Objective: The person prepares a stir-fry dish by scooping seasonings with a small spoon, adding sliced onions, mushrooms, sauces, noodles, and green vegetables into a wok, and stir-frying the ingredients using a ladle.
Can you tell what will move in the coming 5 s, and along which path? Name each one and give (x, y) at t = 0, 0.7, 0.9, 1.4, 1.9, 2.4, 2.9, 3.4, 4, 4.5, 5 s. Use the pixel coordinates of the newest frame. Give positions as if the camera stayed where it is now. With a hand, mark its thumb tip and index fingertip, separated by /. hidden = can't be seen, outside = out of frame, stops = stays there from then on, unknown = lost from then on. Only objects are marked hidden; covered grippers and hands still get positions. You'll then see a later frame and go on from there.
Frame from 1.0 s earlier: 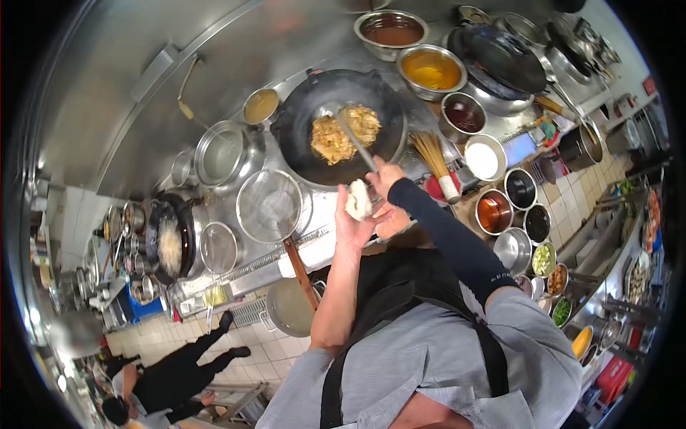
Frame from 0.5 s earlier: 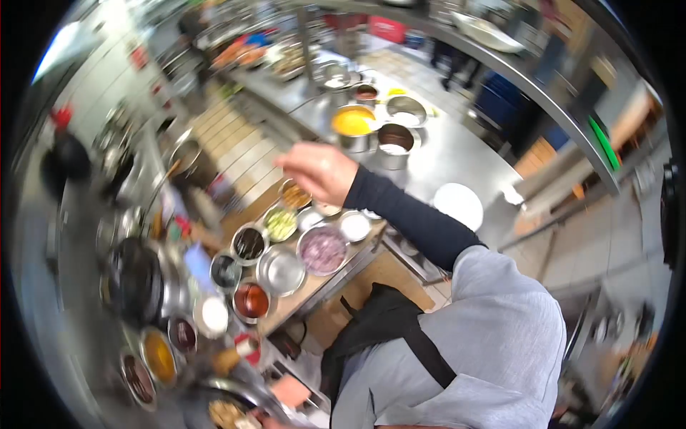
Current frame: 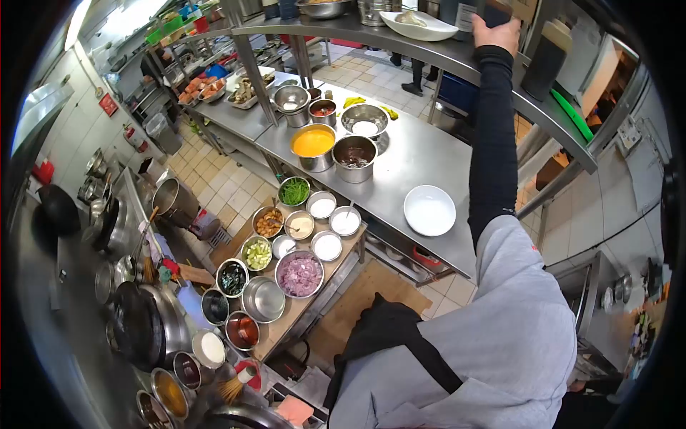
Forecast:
long steel ladle: hidden outside outside outside (242, 422) (242, 422) (242, 422) (259, 424) (258, 426) (250, 427) outside
crumpled white cloth: outside outside outside outside (302, 363) (301, 348) (289, 413) outside outside outside (293, 423)
dark sauce bottle: (496, 13) (211, 415) outside outside (438, 42) (500, 17) hidden hidden hidden hidden hidden
large black wok: (241, 419) (241, 419) (241, 419) (241, 419) (241, 419) (241, 419) (241, 419) (241, 419) outside outside outside
left hand: (224, 419)/(230, 412) outside outside outside (301, 355)/(305, 350) (298, 342)/(295, 332) (294, 407)/(285, 403) outside outside outside (282, 424)/(278, 422)
right hand: (473, 14)/(515, 19) (226, 421)/(206, 410) outside/(228, 427) outside (426, 9)/outside (473, 23)/(504, 20) (240, 387)/(227, 384) (253, 413)/(244, 416) (256, 415)/(247, 415) (241, 417)/(237, 417) (242, 417)/(236, 421)

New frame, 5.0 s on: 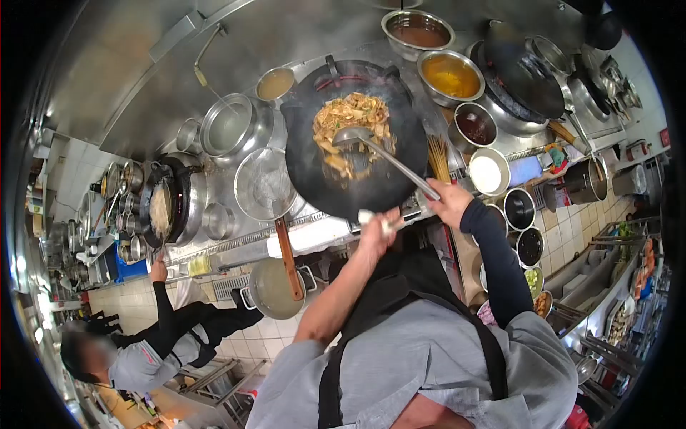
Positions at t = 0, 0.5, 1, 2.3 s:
long steel ladle: (386, 158) (388, 149) (393, 155) (384, 112)
crumpled white cloth: (379, 222) (378, 235) (373, 220) (351, 219)
large black wok: (356, 153) (358, 164) (359, 159) (348, 117)
left hand: (384, 209)/(388, 206) (383, 220)/(386, 220) (376, 207)/(383, 207) (338, 202)/(354, 208)
right hand: (435, 204)/(430, 184) (437, 201)/(433, 177) (449, 199)/(444, 173) (388, 154)/(391, 149)

